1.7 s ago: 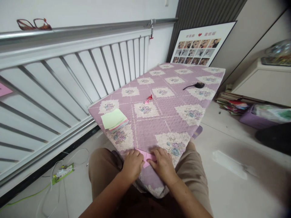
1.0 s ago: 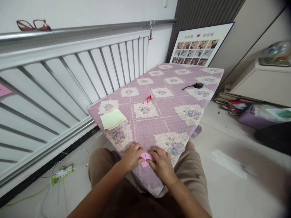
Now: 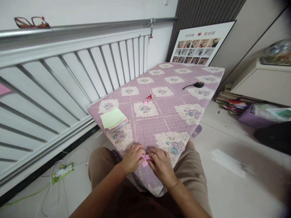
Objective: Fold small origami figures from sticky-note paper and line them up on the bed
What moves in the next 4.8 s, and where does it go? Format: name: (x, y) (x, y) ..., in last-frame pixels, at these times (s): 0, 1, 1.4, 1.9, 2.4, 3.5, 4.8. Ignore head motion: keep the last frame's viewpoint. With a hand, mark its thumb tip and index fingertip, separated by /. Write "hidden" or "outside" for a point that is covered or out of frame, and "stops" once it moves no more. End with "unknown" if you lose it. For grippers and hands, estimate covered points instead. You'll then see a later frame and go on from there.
left hand: (142, 158)/(145, 154) (143, 158)/(145, 157) (143, 158)/(145, 156) (143, 157)/(145, 153) (143, 156)/(144, 155) (142, 156)/(143, 154) (144, 160)/(142, 161)
right hand: (149, 159)/(148, 154) (148, 159)/(146, 152) (149, 159)/(146, 151) (150, 157)/(150, 156) (149, 158)/(146, 152) (149, 157)/(149, 154) (144, 163)/(144, 162)

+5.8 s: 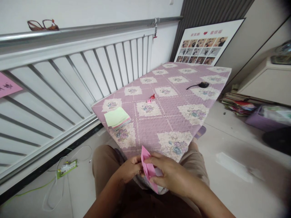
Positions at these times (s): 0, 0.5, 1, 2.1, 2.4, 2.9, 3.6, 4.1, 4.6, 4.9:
pink folded origami paper: (149, 168) (149, 167) (151, 166) (151, 158) (151, 156) (150, 157) (154, 168) (154, 172) (155, 176) (155, 174)
left hand: (149, 166)/(150, 164) (145, 166)/(147, 164) (146, 166)/(147, 166) (148, 164)/(149, 164) (146, 162)/(147, 150) (147, 165)/(154, 153) (148, 166)/(153, 164) (147, 172)/(152, 174) stops
right hand: (152, 175)/(143, 164) (157, 168)/(146, 173) (153, 177)/(149, 172) (152, 160)/(154, 161) (152, 159)/(153, 161) (151, 164)/(148, 162) (158, 166)/(150, 167) (156, 172)/(155, 175) (156, 177)/(154, 181) (154, 175)/(155, 179)

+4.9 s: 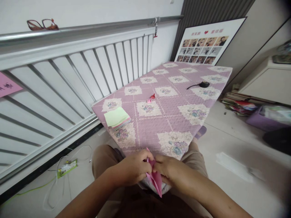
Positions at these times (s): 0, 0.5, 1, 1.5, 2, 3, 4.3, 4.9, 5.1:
pink folded origami paper: (155, 174) (153, 159) (156, 154) (157, 160) (155, 160) (153, 157) stops
left hand: (147, 171)/(150, 175) (145, 167)/(143, 167) (152, 157)/(149, 145) (155, 165)/(158, 163) (154, 169)/(158, 166) (156, 176)/(155, 161) (153, 177)/(154, 162) (147, 156)/(149, 155) (147, 153)/(149, 150)
right hand: (154, 175)/(155, 179) (158, 166)/(160, 171) (158, 157)/(162, 161) (156, 154)/(156, 155) (158, 149)/(159, 157) (156, 149)/(155, 153) (157, 156)/(157, 150) (157, 157)/(157, 152) (157, 157)/(157, 152)

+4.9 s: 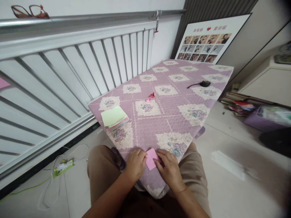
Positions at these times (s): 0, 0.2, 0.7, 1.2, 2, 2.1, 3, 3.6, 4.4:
left hand: (145, 157)/(147, 157) (144, 154)/(147, 151) (145, 155)/(147, 152) (145, 155)/(148, 152) (145, 156)/(147, 155) (146, 156)/(147, 156) (144, 166)/(149, 162) (144, 168)/(150, 162) (144, 165)/(150, 159)
right hand: (156, 159)/(156, 154) (155, 159)/(155, 154) (156, 159)/(155, 152) (156, 159)/(155, 153) (156, 158)/(157, 159) (157, 158)/(157, 159) (156, 169)/(152, 164) (156, 158)/(156, 152) (157, 165)/(154, 164)

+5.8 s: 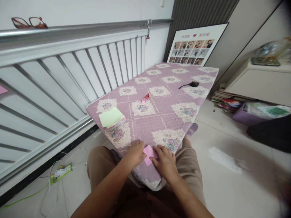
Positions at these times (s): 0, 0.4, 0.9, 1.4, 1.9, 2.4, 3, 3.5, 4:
left hand: (145, 155)/(144, 147) (145, 155)/(145, 152) (143, 151)/(145, 149) (146, 162)/(146, 163) (142, 163)/(143, 164) (143, 158)/(140, 162) (142, 158)/(140, 160) (142, 161)/(142, 161) (145, 168)/(148, 161)
right hand: (153, 156)/(154, 148) (153, 157)/(153, 149) (151, 152)/(152, 154) (152, 158)/(151, 160) (153, 162)/(152, 162) (151, 158)/(155, 161) (151, 162)/(147, 156) (148, 168)/(145, 158) (153, 167)/(150, 152)

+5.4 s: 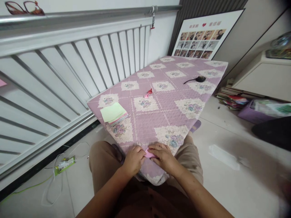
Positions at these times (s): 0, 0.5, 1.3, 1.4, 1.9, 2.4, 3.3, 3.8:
pink folded origami paper: (149, 154) (148, 152) (150, 147) (150, 148) (151, 153) (151, 157) (151, 151) (151, 150)
left hand: (144, 156)/(147, 155) (146, 152)/(146, 154) (148, 155)/(149, 153) (148, 155)/(149, 153) (146, 155)/(147, 156) (145, 157)/(148, 161) (147, 151)/(147, 143) (152, 155)/(154, 155)
right hand: (152, 158)/(147, 151) (149, 153)/(149, 153) (152, 147)/(151, 151) (153, 147)/(152, 151) (153, 151)/(151, 154) (158, 160)/(152, 163) (153, 149)/(153, 147) (152, 145)/(154, 151)

